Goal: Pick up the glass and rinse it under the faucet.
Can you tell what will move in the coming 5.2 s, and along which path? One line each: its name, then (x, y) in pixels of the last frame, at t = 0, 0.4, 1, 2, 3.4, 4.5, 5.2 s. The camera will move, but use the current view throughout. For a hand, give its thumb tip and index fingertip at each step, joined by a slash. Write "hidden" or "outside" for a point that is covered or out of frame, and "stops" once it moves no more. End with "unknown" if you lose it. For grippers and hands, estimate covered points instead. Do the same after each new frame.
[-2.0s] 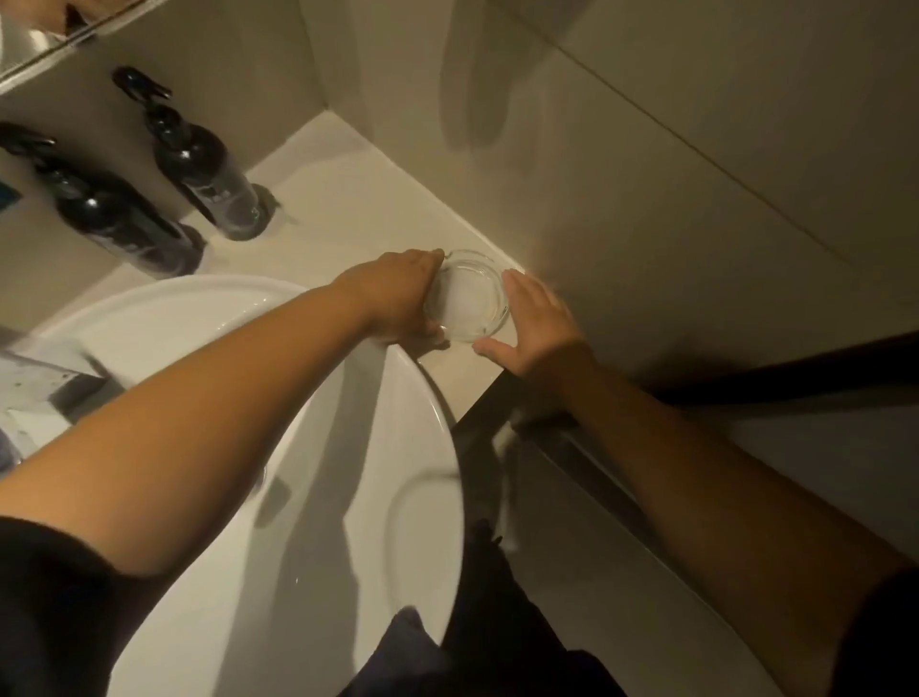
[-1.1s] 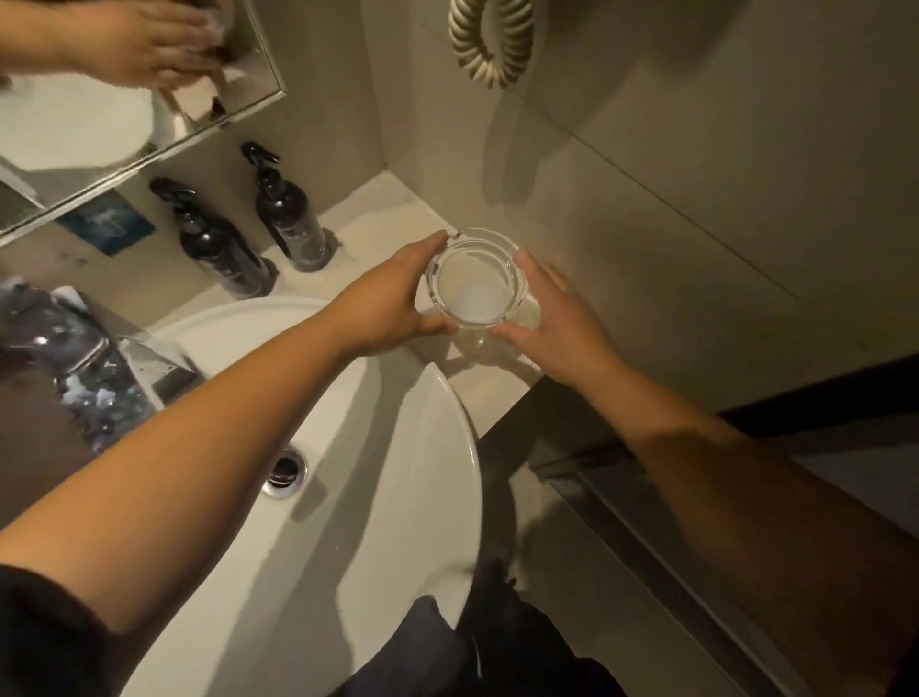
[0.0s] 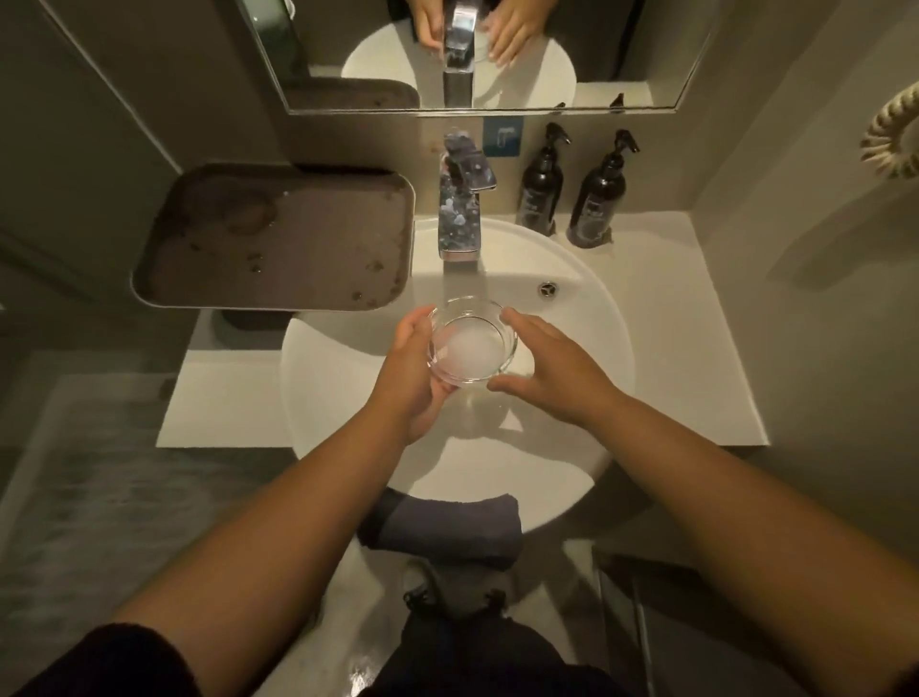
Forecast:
clear round glass dish: (471, 342) (456, 330) (456, 322) (464, 325) (469, 352) stops
left hand: (434, 316)/(439, 306) (420, 304)/(428, 305) (416, 300)/(429, 295) (423, 301)/(439, 297) (449, 347)/(464, 352) (443, 333)/(442, 357) (448, 319)/(445, 350)
right hand: (484, 383)/(497, 305) (497, 329)/(512, 256) (476, 183)/(440, 150) (464, 172)/(432, 124) (493, 336)/(475, 330) (474, 330)/(474, 345) (471, 320)/(474, 332)

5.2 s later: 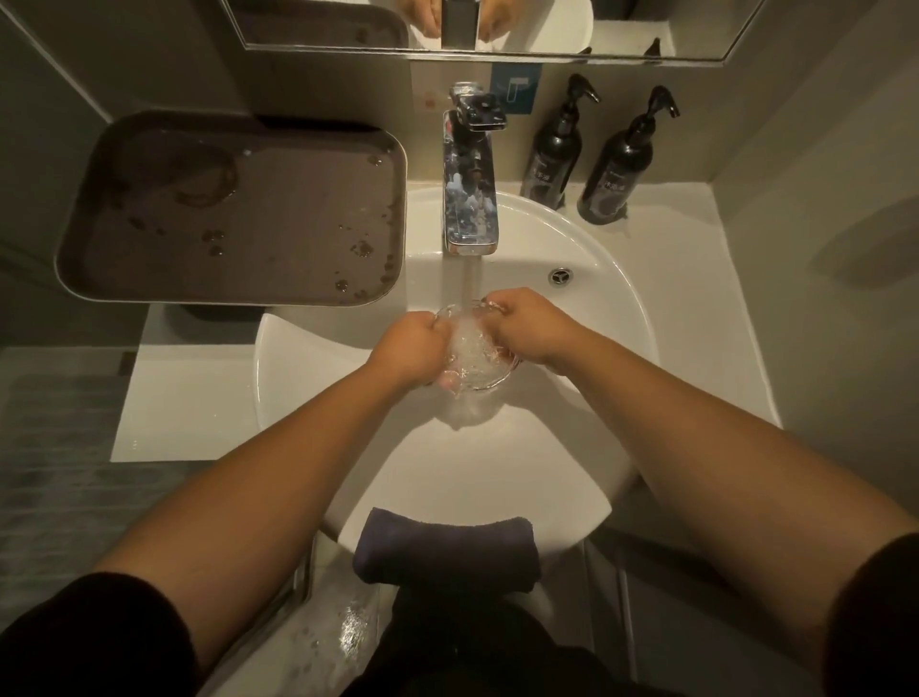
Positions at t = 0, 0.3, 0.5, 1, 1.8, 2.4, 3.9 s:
clear round glass dish: (475, 346) (467, 324) (460, 342) (472, 325) (474, 336) (478, 318) (465, 314)
left hand: (450, 313)/(446, 348) (439, 320)/(450, 296) (436, 292)/(474, 313) (460, 302)/(468, 288) (439, 299)/(445, 313) (436, 281)/(454, 300) (428, 280)/(470, 285)
right hand: (476, 315)/(481, 331) (480, 309)/(476, 329) (483, 312)/(492, 320) (502, 318)/(485, 295) (497, 288)/(499, 307) (509, 293)/(482, 300) (517, 238)/(507, 250)

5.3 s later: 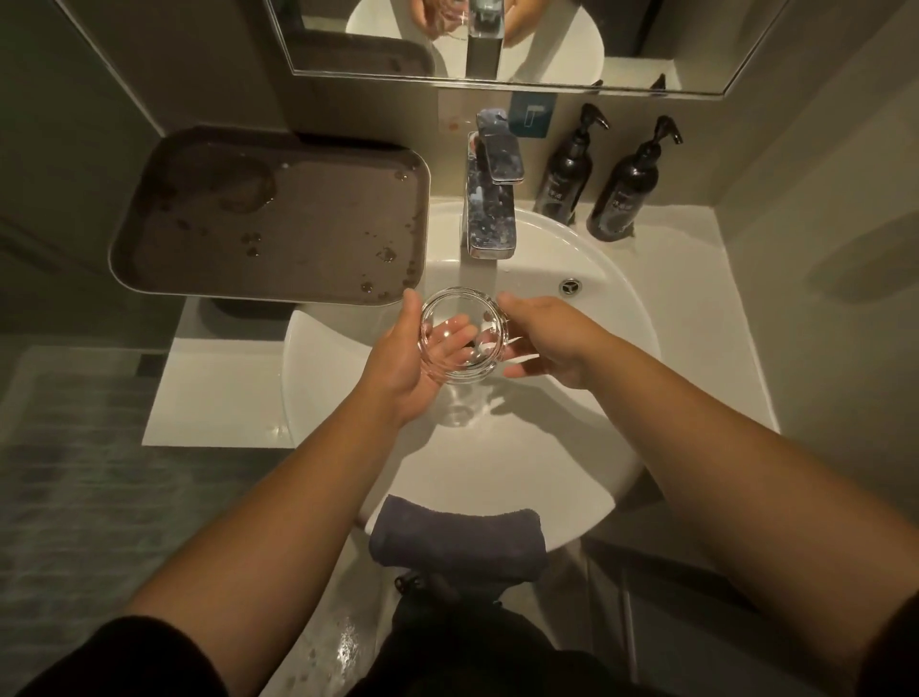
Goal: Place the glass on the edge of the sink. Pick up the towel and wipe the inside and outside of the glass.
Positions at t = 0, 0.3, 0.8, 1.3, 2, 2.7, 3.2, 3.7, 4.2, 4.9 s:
clear round glass dish: (462, 333) (454, 335) (457, 342) (439, 350) (367, 354) (212, 381) (224, 384) (227, 385) (210, 382) (210, 382)
left hand: (413, 292)/(448, 313) (402, 295)/(439, 312) (407, 305)/(435, 346) (376, 313)/(425, 332) (323, 342)/(326, 323) (141, 387)/(150, 407) (162, 392)/(159, 390) (164, 393)/(157, 392) (247, 439)/(238, 380) (423, 582)/(417, 508)
right hand: (495, 297)/(482, 327) (486, 300)/(472, 330) (482, 305)/(471, 332) (464, 339)/(459, 332) (396, 332)/(389, 342) (240, 352)/(236, 371) (257, 371)/(247, 359) (246, 371)/(246, 362) (342, 392)/(354, 374) (471, 560)/(474, 498)

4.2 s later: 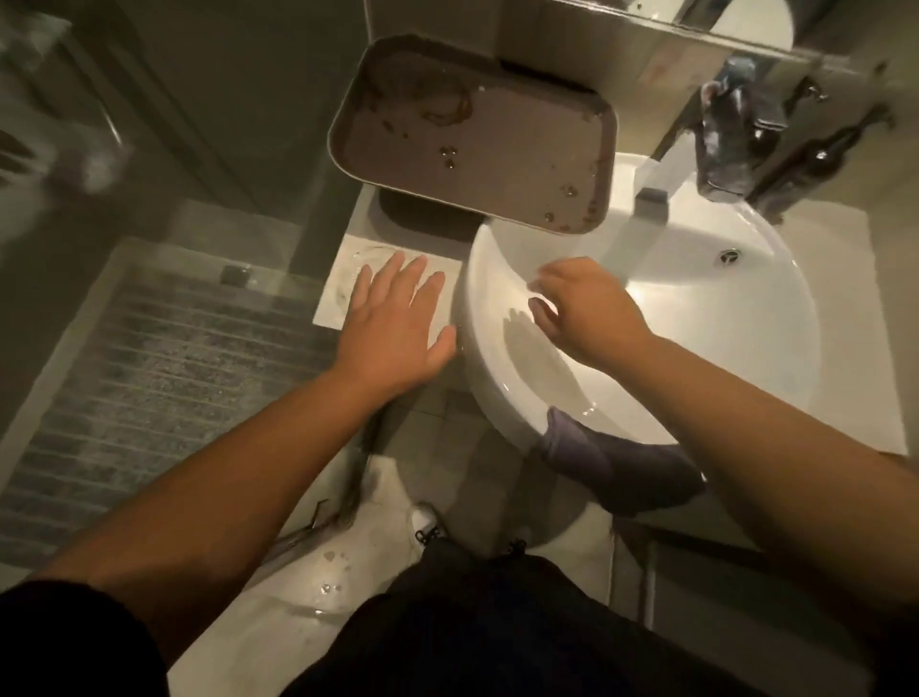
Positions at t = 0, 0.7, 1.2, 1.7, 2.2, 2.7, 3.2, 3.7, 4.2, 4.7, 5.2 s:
clear round glass dish: (365, 280) (365, 280) (365, 280) (365, 280) (365, 280) (374, 286) (375, 290) (376, 291) (379, 292) (380, 295) (375, 305)
dark purple towel: (620, 467) (620, 467) (576, 451) (612, 469) (531, 391) (446, 273) (377, 285) (374, 286) (380, 298) (386, 293) (388, 311)
left hand: (452, 324)/(438, 273) (600, 477)/(583, 419) (561, 455)/(569, 432) (594, 436)/(592, 418) (476, 350)/(477, 329) (352, 316)/(332, 296) (369, 307)/(332, 277) (386, 317)/(341, 297) (381, 321)/(335, 293) (381, 323)/(338, 292) (378, 324)/(345, 293)
right hand: (532, 302)/(535, 290) (642, 468)/(637, 421) (589, 491)/(594, 453) (641, 478)/(628, 472) (530, 373)/(519, 371) (445, 254)/(427, 248) (413, 307)/(378, 280) (380, 291)/(376, 282) (389, 294)/(370, 297) (388, 283)/(376, 272) (362, 289)/(348, 282)

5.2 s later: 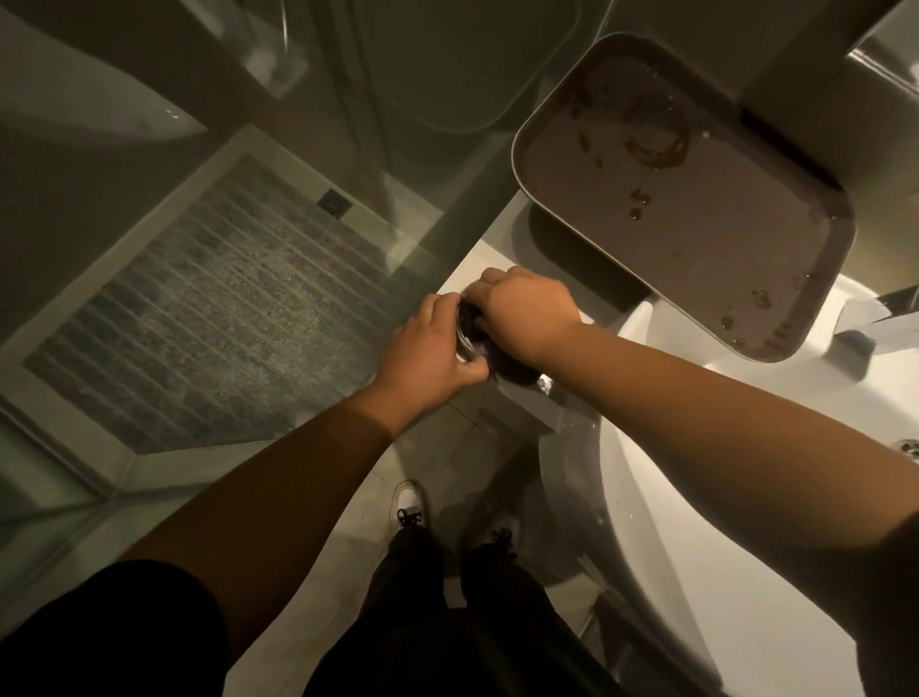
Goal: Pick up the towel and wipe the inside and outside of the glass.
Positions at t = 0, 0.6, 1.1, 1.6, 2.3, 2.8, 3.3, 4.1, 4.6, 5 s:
clear round glass dish: (480, 325) (495, 313) (488, 316) (496, 311) (497, 308) (496, 303) (496, 299) (498, 301) (496, 302) (489, 298)
dark purple towel: (495, 345) (517, 338) (499, 337) (514, 335) (506, 331) (508, 327) (510, 310) (507, 326) (503, 323) (532, 322)
left hand: (482, 359)/(460, 308) (487, 352)/(459, 297) (485, 355)/(462, 301) (489, 352)/(462, 296) (484, 351)/(459, 296) (487, 345)/(459, 290) (488, 340)/(457, 287) (487, 344)/(461, 289) (490, 339)/(460, 287) (477, 290)/(449, 270)
right hand: (481, 314)/(468, 298) (515, 316)/(515, 309) (480, 309)/(470, 302) (516, 326)/(508, 310) (513, 337)/(499, 321) (509, 324)/(503, 308) (529, 338)/(516, 308) (505, 328)/(494, 319) (497, 304)/(500, 277) (549, 273)/(544, 272)

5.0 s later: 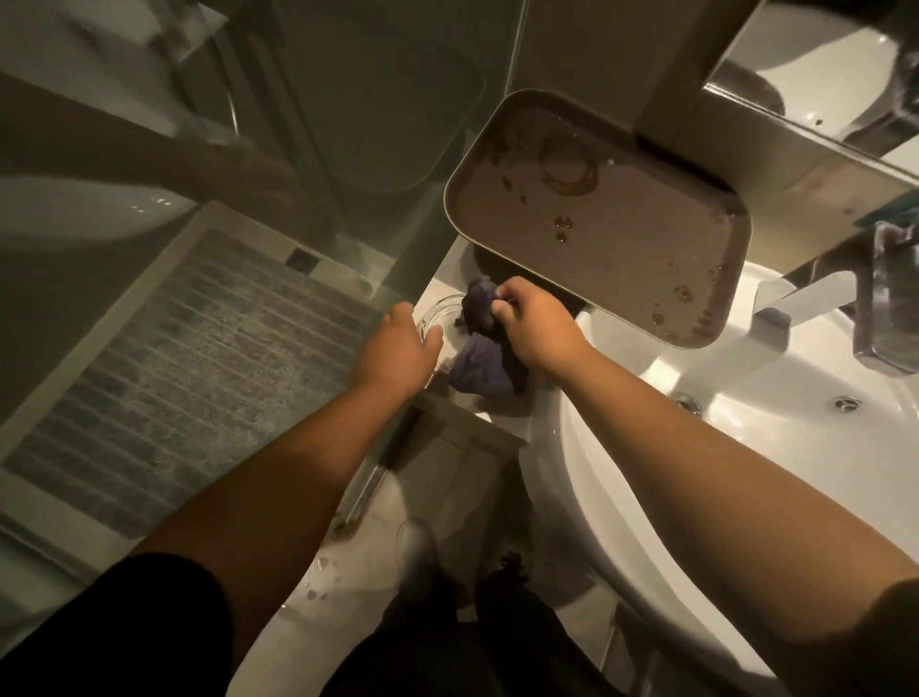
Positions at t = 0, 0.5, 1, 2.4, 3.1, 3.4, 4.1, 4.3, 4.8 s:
clear round glass dish: (448, 329) (433, 350) (464, 353) (577, 330) (574, 293) (617, 308) (590, 279) (602, 288) (624, 304)
dark purple towel: (487, 345) (517, 347) (525, 338) (630, 335) (620, 319) (666, 321) (633, 311) (637, 316) (683, 287)
left hand: (435, 324)/(408, 310) (395, 333)/(393, 328) (414, 319)/(424, 319) (535, 272)/(542, 302) (523, 250)/(544, 281) (575, 261)/(578, 299) (544, 224)/(564, 262) (552, 243)/(573, 272) (591, 214)/(592, 267)
right hand: (494, 300)/(490, 300) (535, 313)/(535, 328) (517, 280)/(526, 311) (611, 257)/(593, 236) (668, 265)/(652, 224) (666, 234)/(639, 211) (681, 246)/(658, 207) (683, 252)/(665, 215) (663, 207)/(628, 174)

